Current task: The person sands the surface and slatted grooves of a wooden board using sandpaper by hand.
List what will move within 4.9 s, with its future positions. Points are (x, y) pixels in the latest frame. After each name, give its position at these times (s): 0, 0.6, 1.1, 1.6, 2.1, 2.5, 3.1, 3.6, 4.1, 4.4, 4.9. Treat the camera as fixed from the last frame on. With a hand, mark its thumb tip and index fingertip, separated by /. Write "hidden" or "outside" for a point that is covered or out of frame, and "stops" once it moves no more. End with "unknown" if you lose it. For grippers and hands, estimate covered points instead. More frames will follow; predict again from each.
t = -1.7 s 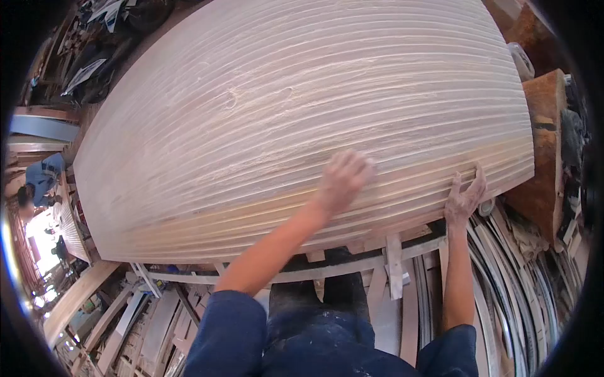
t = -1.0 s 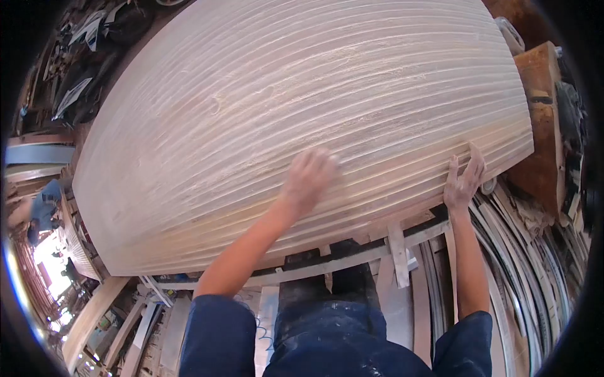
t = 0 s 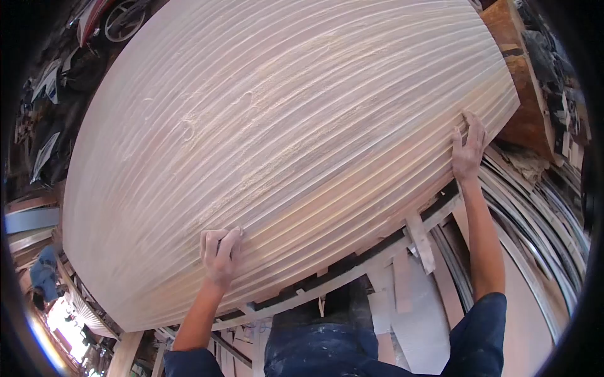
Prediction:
small folded piece of sandpaper: (233, 235) (287, 200) (281, 204) (430, 111) (431, 106) (433, 101) (219, 253) (471, 192) (509, 133) (452, 102) (347, 161)
left hand: (247, 238)/(248, 226) (289, 213)/(292, 195) (279, 217)/(280, 204) (428, 111)/(431, 107) (504, 58)/(502, 56) (432, 112)/(437, 103) (230, 243)/(225, 237) (401, 178)/(388, 148) (478, 116)/(468, 91) (362, 191)/(349, 165) (170, 286)/(163, 280)
right hand: (456, 129)/(466, 111) (457, 128)/(466, 111) (458, 130)/(468, 113) (464, 131)/(475, 115) (469, 139)/(479, 123) (469, 133)/(479, 123) (264, 270)/(267, 232) (485, 178)/(481, 160) (506, 129)/(505, 122) (455, 103)/(453, 94) (352, 162)/(347, 159)

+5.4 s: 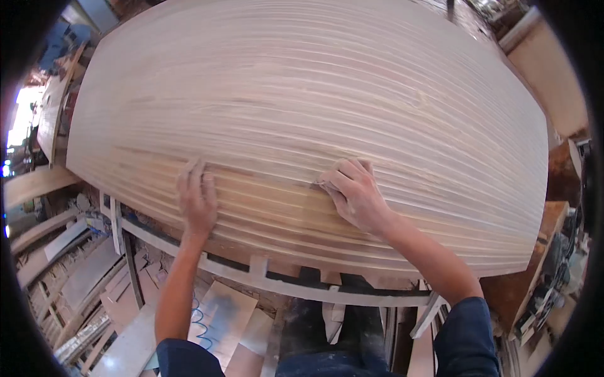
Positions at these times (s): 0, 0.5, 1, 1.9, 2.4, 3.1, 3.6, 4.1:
small folded piece of sandpaper: (327, 186) (195, 159) (291, 180) (309, 186) (250, 174) (361, 196) (256, 171) (219, 164)
left hand: (205, 176)/(200, 162) (165, 171)/(161, 158) (169, 149)/(157, 145) (172, 147)/(155, 143) stops
right hand: (324, 189)/(325, 185) (201, 163)/(191, 153) (293, 186)/(283, 177) (316, 190)/(304, 181) (259, 175)/(244, 167) (359, 198)/(347, 194) (262, 172)/(249, 166) (230, 173)/(216, 163)

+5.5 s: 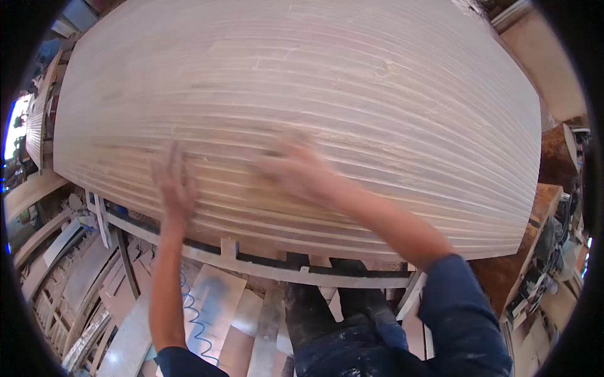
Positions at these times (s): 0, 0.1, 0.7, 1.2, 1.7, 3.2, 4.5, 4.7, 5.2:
small folded piece of sandpaper: (371, 185) (385, 188) (473, 227) (319, 169) (135, 139) (102, 138) (98, 137) (127, 147) (250, 133)
left hand: (188, 167)/(179, 143) (234, 182)/(227, 153) (404, 221)/(404, 189) (139, 160)/(138, 148) (98, 150)/(98, 142) (92, 152)/(84, 147) (93, 151)/(84, 147) (93, 151)/(85, 144) (204, 180)/(195, 159)
right hand: (270, 177)/(254, 165) (390, 199)/(380, 185) (466, 222)/(466, 216) (325, 174)/(318, 165) (145, 149)/(135, 144) (106, 141)/(104, 139) (100, 146)/(102, 141) (129, 153)/(120, 142) (255, 125)/(252, 119)

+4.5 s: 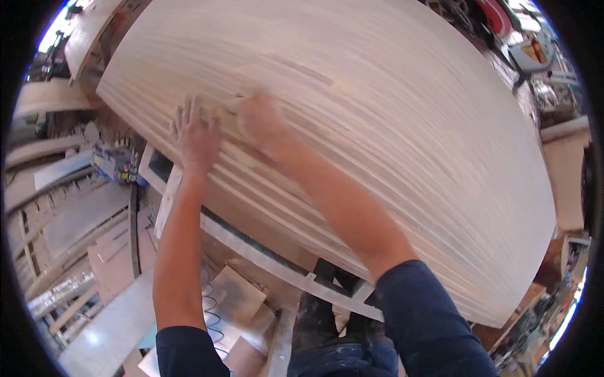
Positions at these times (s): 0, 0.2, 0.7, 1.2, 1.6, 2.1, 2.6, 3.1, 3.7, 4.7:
small folded piece of sandpaper: (238, 102) (319, 160) (472, 235) (405, 206) (240, 106) (227, 104) (229, 112) (306, 162) (256, 127) (406, 220)
left hand: (214, 113)/(196, 97) (218, 115)/(203, 96) (412, 246)/(417, 228) (224, 124)/(228, 109) (171, 87)/(174, 77) (174, 87)/(174, 76) (174, 89)/(173, 77) (176, 90)/(174, 77) (189, 99)/(177, 80) (188, 102)/(178, 84)
right hand: (240, 117)/(240, 111) (320, 169)/(310, 146) (479, 234)/(475, 226) (407, 213)/(404, 201) (244, 119)/(233, 103) (233, 120)/(225, 102) (235, 121)/(224, 108) (301, 178)/(295, 150) (268, 145)/(252, 125) (383, 219)/(383, 209)

